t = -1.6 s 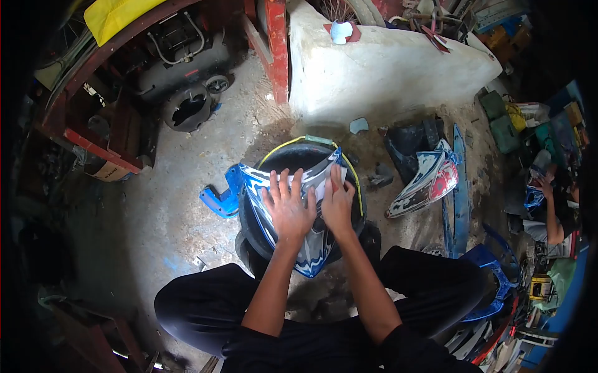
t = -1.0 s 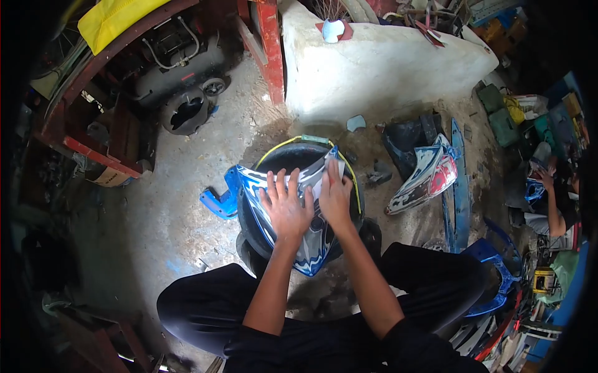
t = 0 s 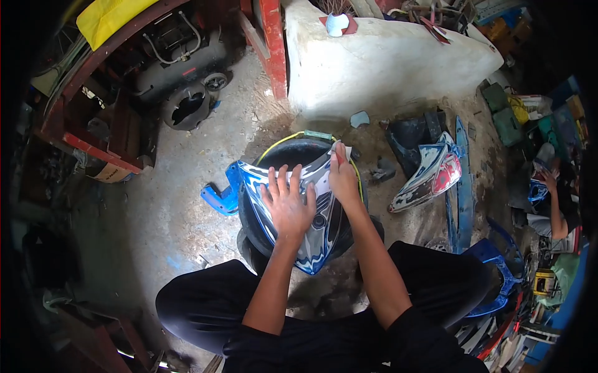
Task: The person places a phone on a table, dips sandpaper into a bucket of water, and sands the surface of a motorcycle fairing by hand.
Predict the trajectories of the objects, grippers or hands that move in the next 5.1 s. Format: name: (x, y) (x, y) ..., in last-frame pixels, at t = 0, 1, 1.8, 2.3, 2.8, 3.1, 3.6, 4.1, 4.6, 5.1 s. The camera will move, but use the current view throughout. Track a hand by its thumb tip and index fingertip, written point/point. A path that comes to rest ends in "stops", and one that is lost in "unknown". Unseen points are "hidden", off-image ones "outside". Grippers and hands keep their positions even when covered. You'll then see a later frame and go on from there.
small piece of sandpaper: (343, 154) (338, 154) (337, 172) (340, 152) (332, 149) (332, 174) (328, 187) (335, 184) (341, 158) (342, 156)
right hand: (334, 159)/(338, 146) (327, 156)/(331, 146) (322, 176)/(331, 164) (329, 155)/(333, 144) (329, 155)/(332, 145) (327, 177)/(332, 161) (318, 195)/(327, 177) (325, 192)/(335, 173) (328, 171)/(339, 154) (331, 168)/(341, 152)

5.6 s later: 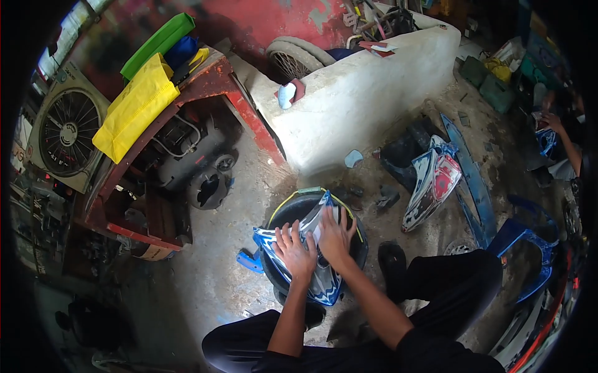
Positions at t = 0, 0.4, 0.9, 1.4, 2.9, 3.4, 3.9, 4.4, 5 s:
small piece of sandpaper: (327, 217) (326, 217) (325, 220) (328, 206) hidden (326, 227) (329, 220) (327, 199) (330, 229)

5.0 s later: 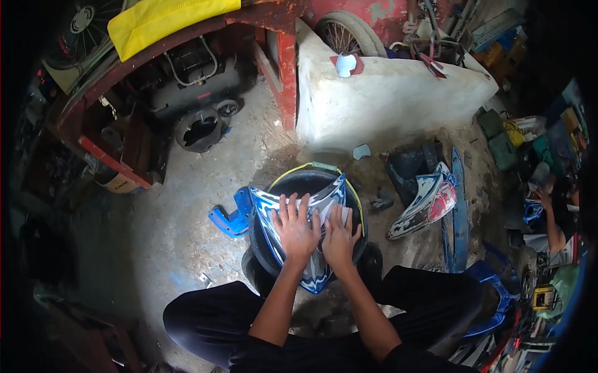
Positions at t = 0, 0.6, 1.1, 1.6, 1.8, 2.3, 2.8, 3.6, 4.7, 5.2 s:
small piece of sandpaper: (339, 214) (338, 204) (340, 221) (339, 212) (340, 205) (344, 190) (341, 200) (346, 187) (338, 213) (339, 221)
right hand: (327, 217)/(336, 200) (329, 211)/(337, 194) (331, 230)/(337, 212) (332, 217)/(340, 202) unknown

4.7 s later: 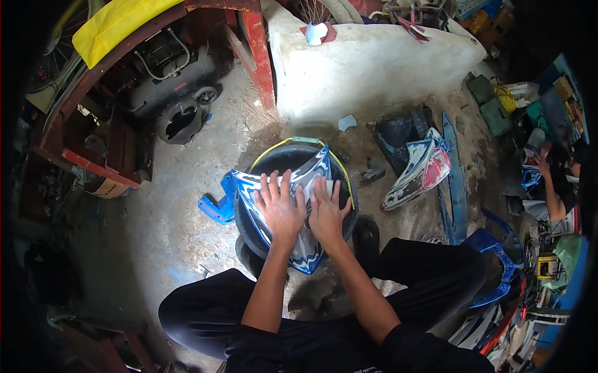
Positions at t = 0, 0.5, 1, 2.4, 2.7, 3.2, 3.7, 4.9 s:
small piece of sandpaper: (323, 187) (324, 195) (336, 202) (283, 209) (261, 179) (269, 189) (254, 170) (271, 188)
left hand: (299, 188)/(287, 171) (301, 191)/(291, 172) (318, 207)/(324, 198) (298, 219)/(286, 202) (280, 193)/(266, 180) (288, 194)/(270, 184) (268, 180)/(256, 175) (278, 189)/(264, 181)
right hand: (312, 193)/(319, 174) (318, 203)/(320, 188) (328, 213)/(339, 197) (301, 171)/(307, 166) (298, 172)/(304, 175) stops

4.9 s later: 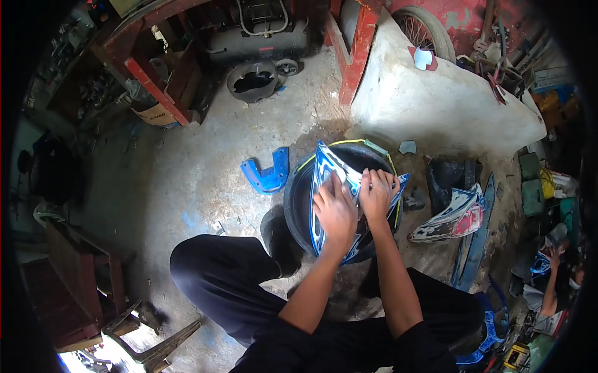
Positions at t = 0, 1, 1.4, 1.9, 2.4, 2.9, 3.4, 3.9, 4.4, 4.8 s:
small piece of sandpaper: (335, 177) (337, 174) (336, 177) (324, 156) (331, 169) (332, 167) (328, 161) (341, 181) (333, 169) (331, 162)
left hand: (342, 181)/(331, 169) (341, 179)/(332, 168) (340, 184)/(332, 174) (333, 166)/(326, 159) (339, 177)/(332, 168) (338, 174)/(330, 164) (337, 173)/(330, 164) (346, 187)/(337, 176) (339, 177)/(332, 170) (331, 166)/(325, 163)

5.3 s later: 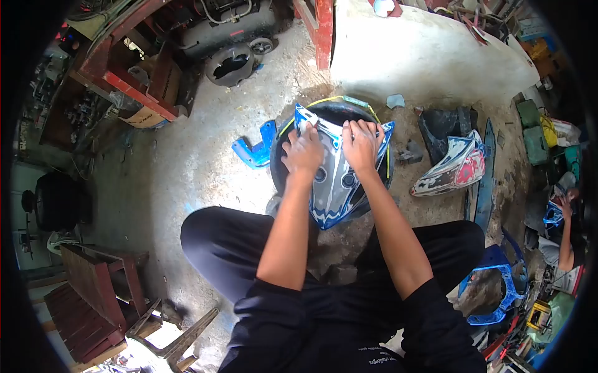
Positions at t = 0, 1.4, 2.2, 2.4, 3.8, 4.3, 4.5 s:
small piece of sandpaper: (306, 126) (311, 127) (310, 126) (309, 127) (315, 134) (307, 117) (315, 137)
left hand: (315, 131)/(309, 126) (320, 136)/(313, 128) (317, 137)/(308, 127) (317, 137)/(307, 127) (324, 140)/(314, 131) (316, 129)/(306, 121) (325, 145)/(315, 135)

